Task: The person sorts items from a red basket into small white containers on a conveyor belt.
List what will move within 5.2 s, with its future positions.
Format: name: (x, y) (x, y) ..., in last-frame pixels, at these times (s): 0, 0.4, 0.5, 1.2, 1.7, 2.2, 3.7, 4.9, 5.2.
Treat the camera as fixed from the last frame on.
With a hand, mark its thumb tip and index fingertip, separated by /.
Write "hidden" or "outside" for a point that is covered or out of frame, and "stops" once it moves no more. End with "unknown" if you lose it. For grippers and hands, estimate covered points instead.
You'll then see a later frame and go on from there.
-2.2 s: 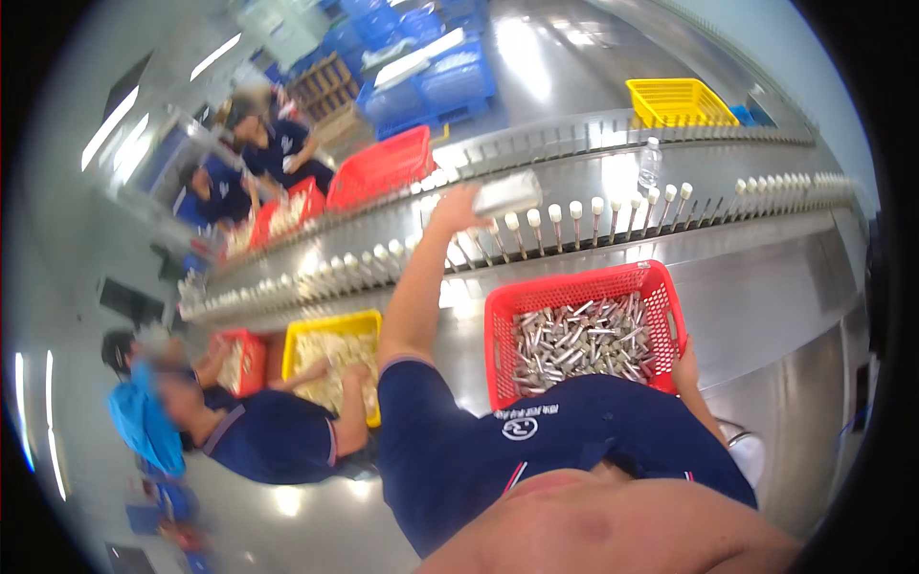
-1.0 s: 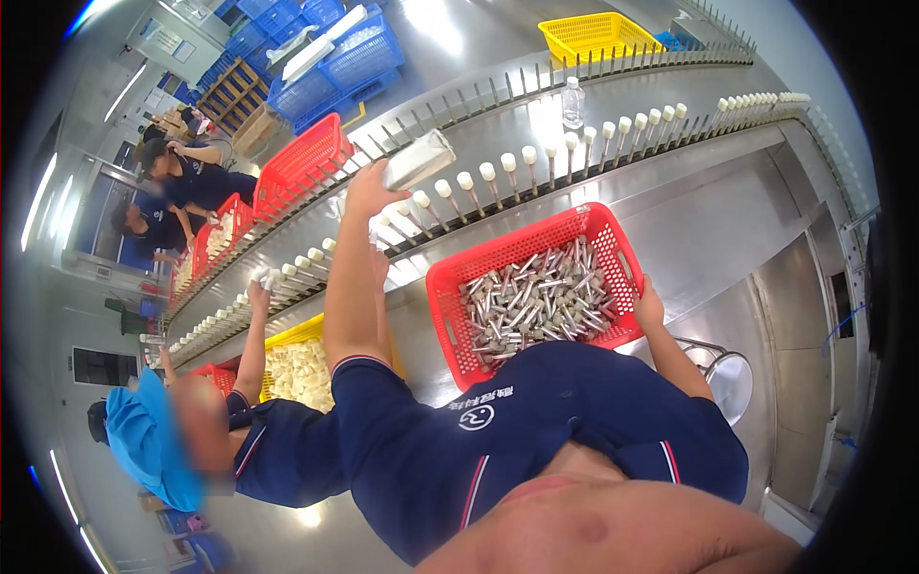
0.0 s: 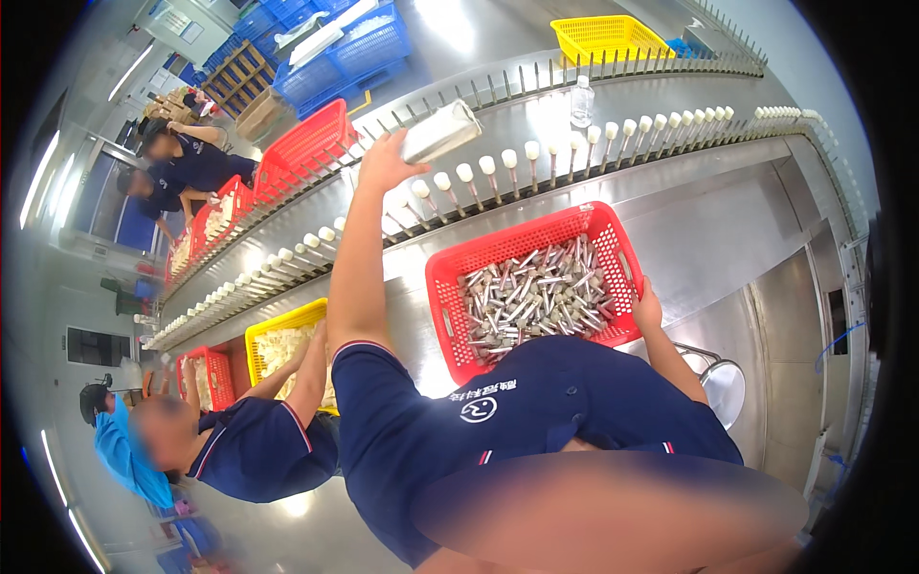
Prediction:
flat silver-white rectangular block: (438, 132) (448, 158) (445, 148) (460, 163) (444, 140) (434, 146) (432, 158) (451, 159) (467, 142)
bunch of small metal cap holders: hidden hidden hidden hidden hidden hidden (515, 168) (529, 180) (517, 219)
left hand: (427, 171)/(405, 133) (436, 189)/(417, 153) (431, 181)/(411, 144) (444, 191)/(425, 153) (436, 177)/(413, 140) (425, 181)/(401, 144) (422, 195)/(399, 159) (437, 188)/(419, 153) (451, 177)/(435, 139)
right hand: (633, 294)/(642, 277) (633, 293)/(642, 276) (633, 292)/(642, 276) (635, 293)/(643, 276) (636, 293)/(645, 275) (637, 292)/(646, 275) (511, 188)/(516, 172) (516, 184)/(522, 182) (511, 228)/(516, 220)

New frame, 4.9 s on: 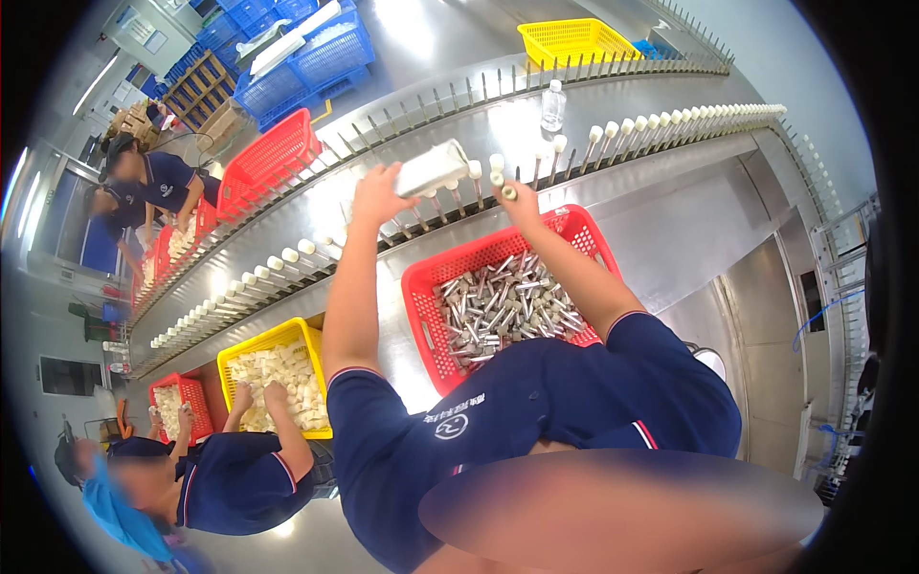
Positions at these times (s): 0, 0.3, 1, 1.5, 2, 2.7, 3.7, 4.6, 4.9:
flat silver-white rectangular block: (429, 169) (446, 151) (426, 142) (435, 161) (429, 169) (406, 138) (446, 163) (395, 157) (405, 159)
bunch of small metal cap holders: (505, 189) (492, 228) (498, 177) (550, 260) hidden hidden hidden hidden hidden
left hand: (416, 199)/(397, 162) (430, 187)/(414, 148) (417, 178)/(392, 139) (432, 193)/(411, 157) (427, 198)/(406, 162) (397, 177)/(370, 140) (432, 198)/(411, 161) (393, 191)/(368, 154) (396, 193)/(373, 158)
right hand: (493, 193)/(498, 192) (487, 237)/(491, 230) (488, 175)/(491, 174) (555, 276)/(548, 260) (608, 278)/(602, 249) (599, 278)/(596, 248) stops

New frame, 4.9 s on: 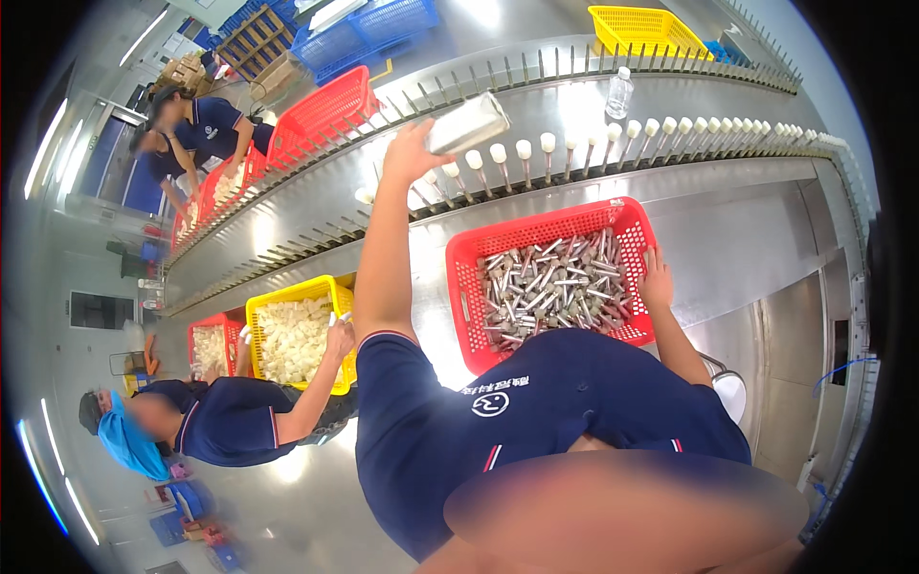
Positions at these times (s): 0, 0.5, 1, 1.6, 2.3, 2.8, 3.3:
flat silver-white rectangular block: (465, 125) (471, 140) (468, 141) (392, 258) (442, 323) (445, 314) (449, 325)
left hand: (452, 159)/(431, 121) (456, 171)/(439, 133) (457, 175)/(435, 138) (402, 272)/(396, 261) (452, 319)/(452, 316) (463, 323)/(434, 321) (465, 341)/(435, 334)

